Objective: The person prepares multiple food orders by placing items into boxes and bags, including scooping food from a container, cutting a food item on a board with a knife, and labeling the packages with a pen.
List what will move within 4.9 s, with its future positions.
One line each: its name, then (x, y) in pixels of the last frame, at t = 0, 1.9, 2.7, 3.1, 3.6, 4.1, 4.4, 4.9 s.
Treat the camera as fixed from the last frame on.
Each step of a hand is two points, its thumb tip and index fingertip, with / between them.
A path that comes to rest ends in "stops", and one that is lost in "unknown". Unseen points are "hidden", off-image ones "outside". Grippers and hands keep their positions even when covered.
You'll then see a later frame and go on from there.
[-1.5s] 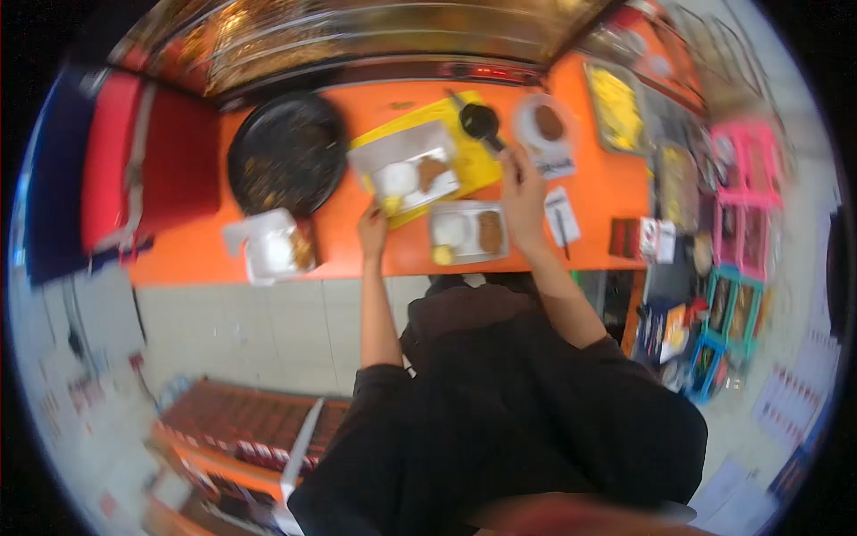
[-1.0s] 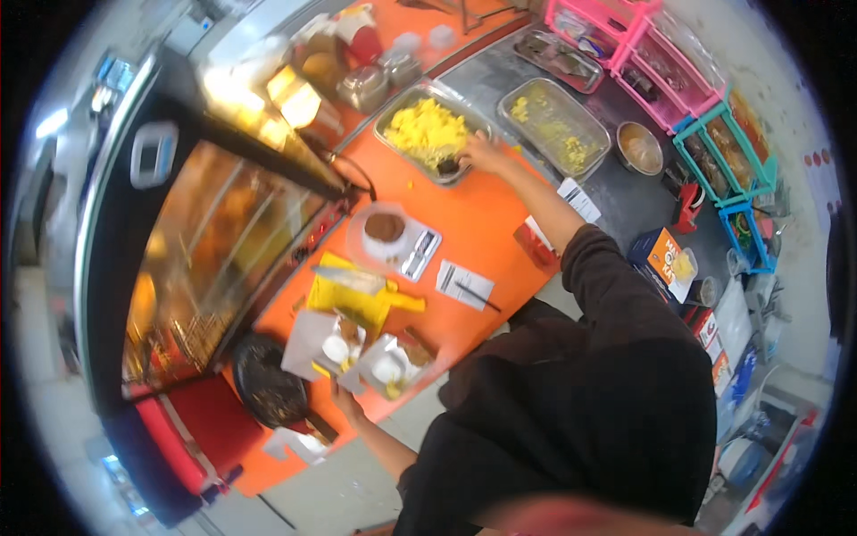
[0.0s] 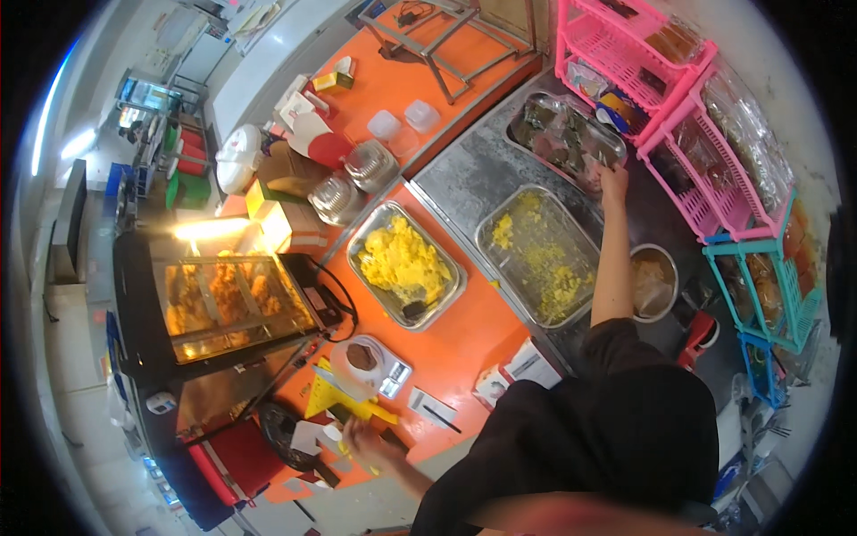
orange sauce packet: hidden hidden hidden (788, 226) (410, 462) (320, 452) (329, 430) (330, 435)
orange sauce packet: hidden hidden hidden (790, 240) (415, 468) (362, 480) (381, 459) (372, 455)
clear packet of green relish: (596, 172) (369, 456) (369, 456) (369, 456) (369, 456) (369, 456) (369, 456) hidden
clear packet of green relish: (591, 166) (329, 446) (329, 446) (329, 446) (329, 446) hidden hidden hidden
left hand: (362, 423)/(360, 417) (324, 433)/(322, 428) (344, 432)/(338, 427) (349, 451)/(346, 444) (360, 485)/(350, 484) (315, 456)/(313, 454) (334, 434)/(333, 431) (348, 460)/(337, 450)
right hand: (589, 161)/(593, 157) (507, 394)/(504, 384) (778, 206)/(786, 199) (797, 233)/(802, 231) (439, 472)/(438, 481) (357, 477)/(354, 477) (373, 456)/(367, 453) (581, 428)/(584, 424)

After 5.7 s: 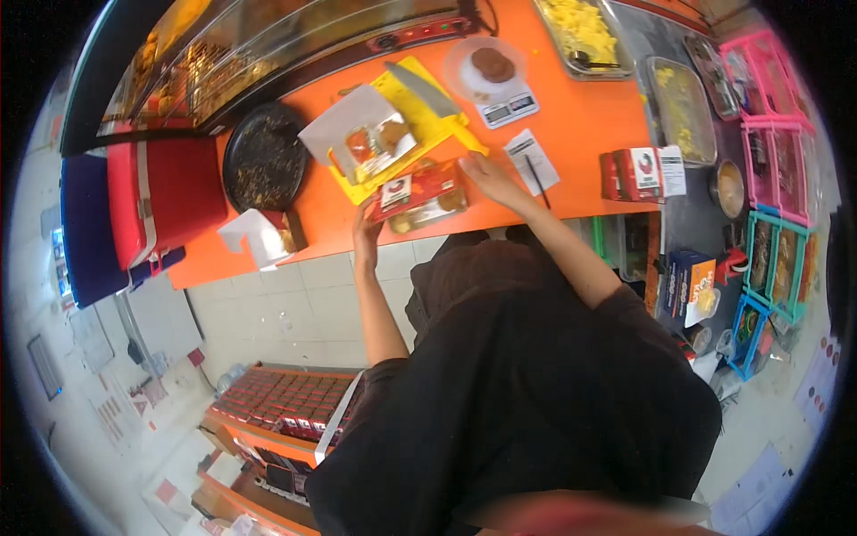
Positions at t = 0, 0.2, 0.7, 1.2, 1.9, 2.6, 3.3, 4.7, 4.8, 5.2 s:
red meal box with rice and patty: (419, 196) (425, 202) (434, 212) (434, 206) (417, 183) (536, 177) (717, 228) (457, 202) stops
red meal box with rice and patty: (364, 139) (364, 139) (364, 139) (364, 139) (364, 139) (364, 139) (364, 139) (370, 148) (385, 146) (379, 149)
left hand: (378, 209)/(375, 193) (379, 207)/(380, 199) (427, 243)/(430, 189) (431, 231)/(421, 185) (432, 206)/(417, 178) (537, 204)/(538, 161) (689, 255)/(724, 211) (329, 158)/(326, 141) (343, 164)/(343, 143) (352, 168)/(347, 150)
right hand: (470, 157)/(472, 148) (452, 174)/(460, 165) (462, 228)/(436, 181) (453, 231)/(441, 195) (720, 271)/(715, 267) (697, 241)/(686, 252) (721, 252)/(722, 239) (424, 91)/(434, 86) (411, 91)/(424, 89) (407, 114)/(417, 99)

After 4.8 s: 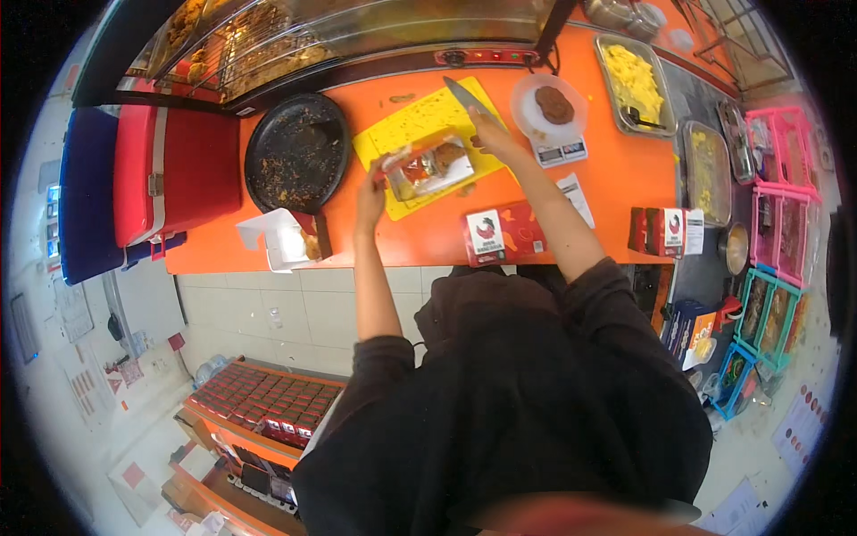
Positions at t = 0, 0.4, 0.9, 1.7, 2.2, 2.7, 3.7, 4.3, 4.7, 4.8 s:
red meal box with rice and patty: (427, 166) (424, 168) (422, 173) (451, 160) (514, 232) (503, 233) stops
white order receipt: (577, 200) (577, 200) (577, 200) (577, 200) (577, 200) (525, 196) (759, 281) (752, 319) (770, 279) (773, 276)
left hand: (380, 177)/(384, 155) (392, 184)/(388, 164) (423, 207)/(420, 163) (456, 186)/(450, 132) (486, 257)/(522, 214) (509, 182)/(509, 159) (733, 272)/(750, 219) (738, 316)/(749, 314) (745, 269)/(759, 236) (744, 267)/(758, 228)
right hand: (464, 114)/(472, 113) (459, 138)/(467, 123) (455, 194)/(415, 160) (464, 184)/(465, 184) (638, 285)/(632, 274) (717, 316)/(715, 316) (750, 315)/(748, 304) (705, 299)/(700, 292) (707, 309)/(701, 307) (729, 308)/(721, 311)

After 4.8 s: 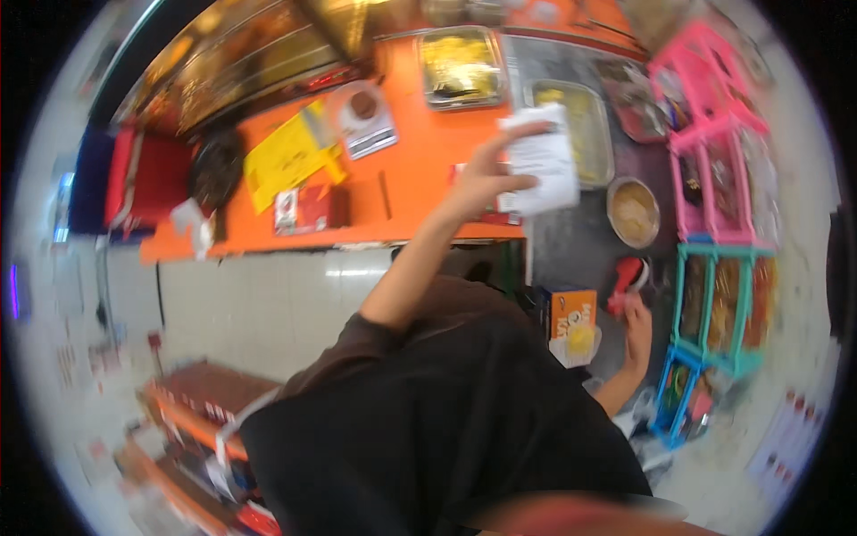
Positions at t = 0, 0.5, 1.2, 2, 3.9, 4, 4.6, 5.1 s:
red meal box with rice and patty: (319, 214) (319, 214) (319, 214) (384, 216) hidden hidden hidden hidden
red meal box with rice and patty: (307, 209) (307, 209) (307, 209) (374, 204) (406, 184) stops
white order receipt: (538, 161) (340, 186) (346, 212) (397, 204) (413, 174) stops
black pen: (384, 194) (384, 194) (384, 194) hidden (260, 219) stops
left hand: (538, 190)/(548, 129) (335, 152)/(340, 143) (338, 171)/(342, 161) (377, 193)/(373, 186) (255, 222)/(242, 207) stops
right hand: (621, 296)/(611, 302) (375, 224)/(364, 236) (371, 242)/(373, 248) (447, 159)/(454, 142) (257, 208)/(259, 211) stops

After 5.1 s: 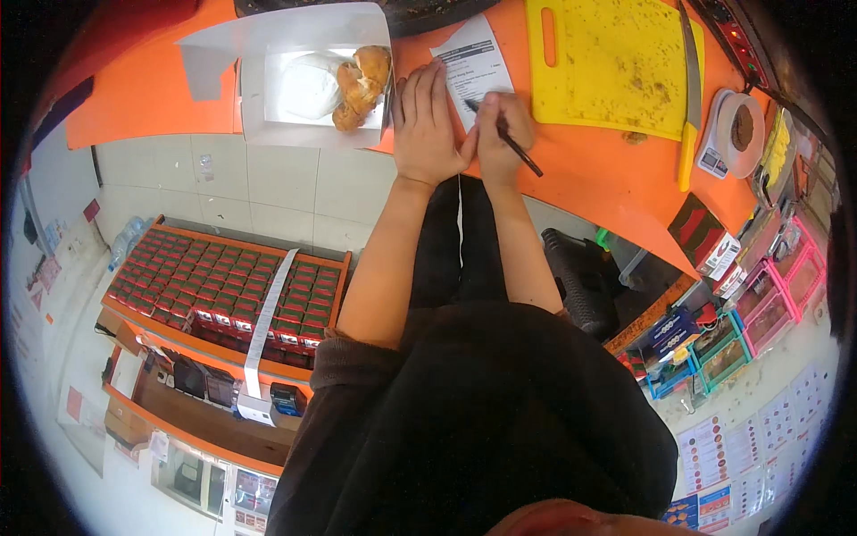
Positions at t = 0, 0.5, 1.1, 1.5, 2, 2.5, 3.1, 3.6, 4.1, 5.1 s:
black serving scoop: (768, 186) (768, 186) (768, 186) (768, 186) (768, 186) (743, 136) (744, 127) (738, 152) (754, 160) (745, 174)
red meal box with rice and fried chicken: (317, 80) (317, 80) (297, 73) (336, 81) (543, 161) (652, 219) stops
white order receipt: (475, 70) (475, 70) (623, 188) (627, 194) (662, 202) (680, 198) stops
black pen: (506, 138) (510, 132) (603, 199) (619, 176) (666, 197) (678, 203) stops
left hand: (482, 120)/(441, 65) (478, 120)/(439, 63) (251, 68)/(236, 58) (267, 89)/(252, 78) (498, 131)/(482, 119) (582, 201)/(575, 179) (732, 136)/(737, 122) (728, 139)/(737, 125) (741, 186)/(748, 175) (727, 171)/(728, 146)
right hand: (499, 92)/(493, 106) (514, 88)/(521, 81) (631, 198)/(644, 196) (620, 193)/(649, 171) (695, 197)/(704, 184) (740, 143)/(738, 140) (735, 139)/(739, 142) (742, 165)/(739, 165) (749, 161)/(745, 165) (747, 181)/(744, 186)

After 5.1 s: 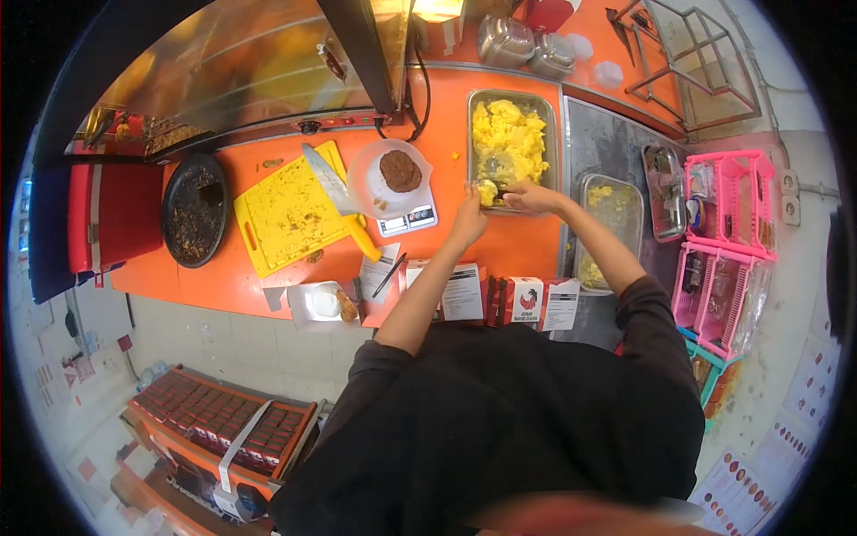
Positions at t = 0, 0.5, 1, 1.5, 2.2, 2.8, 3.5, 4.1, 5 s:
black serving scoop: (491, 193) (519, 208) (323, 307) (357, 316) (507, 195) stops
clear packet of green relish: hidden hidden hidden hidden hidden hidden (654, 182) (335, 321) hidden
left hand: (481, 208)/(474, 185) (439, 238)/(442, 208) (290, 320)/(290, 305) (296, 308)/(298, 291) (275, 277)/(276, 275) (591, 209)/(593, 191) (514, 212)/(518, 208) (262, 294)/(248, 279) (297, 313)/(298, 288)
right hand: (506, 195)/(512, 202) (528, 212)/(528, 227) (336, 316)/(339, 314) (388, 312)/(389, 321) (595, 192)/(602, 184) (708, 299)/(709, 300) (650, 191)/(649, 185) (339, 326)/(345, 307) (361, 310)/(361, 287)

